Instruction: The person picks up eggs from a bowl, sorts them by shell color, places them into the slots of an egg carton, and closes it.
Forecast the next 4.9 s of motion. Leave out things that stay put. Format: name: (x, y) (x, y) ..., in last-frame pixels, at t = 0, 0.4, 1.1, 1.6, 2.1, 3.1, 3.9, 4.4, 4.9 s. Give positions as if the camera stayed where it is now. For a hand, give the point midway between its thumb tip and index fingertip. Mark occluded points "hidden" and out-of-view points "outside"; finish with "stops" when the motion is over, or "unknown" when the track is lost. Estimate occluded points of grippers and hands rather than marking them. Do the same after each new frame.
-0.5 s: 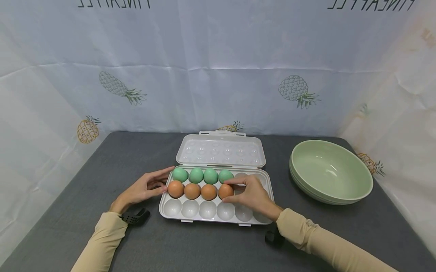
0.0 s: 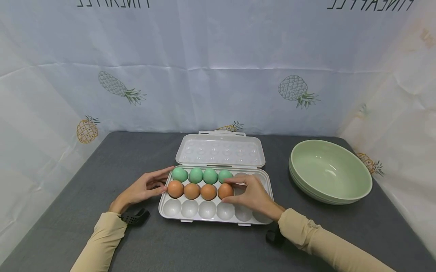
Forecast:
white plastic egg carton lid: (221, 151) (221, 151) (221, 151) (221, 150) (220, 148) (221, 140) (221, 143) (221, 147) (219, 153)
left hand: (168, 180) (168, 180) (167, 178) (167, 175) (169, 174) (168, 171) (168, 172) (167, 173) (161, 159)
right hand: (223, 193) (258, 165) (264, 164) (263, 166) (264, 164) (268, 159) (274, 158) (274, 159) (270, 162)

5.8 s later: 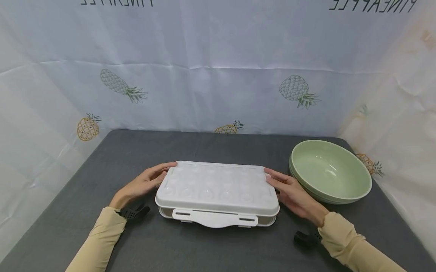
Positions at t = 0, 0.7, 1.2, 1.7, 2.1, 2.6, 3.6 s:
left hand: (170, 171) (171, 189) (183, 210) stops
right hand: (267, 175) (256, 202) (243, 220) (242, 222) (244, 220) (244, 218) (245, 215)

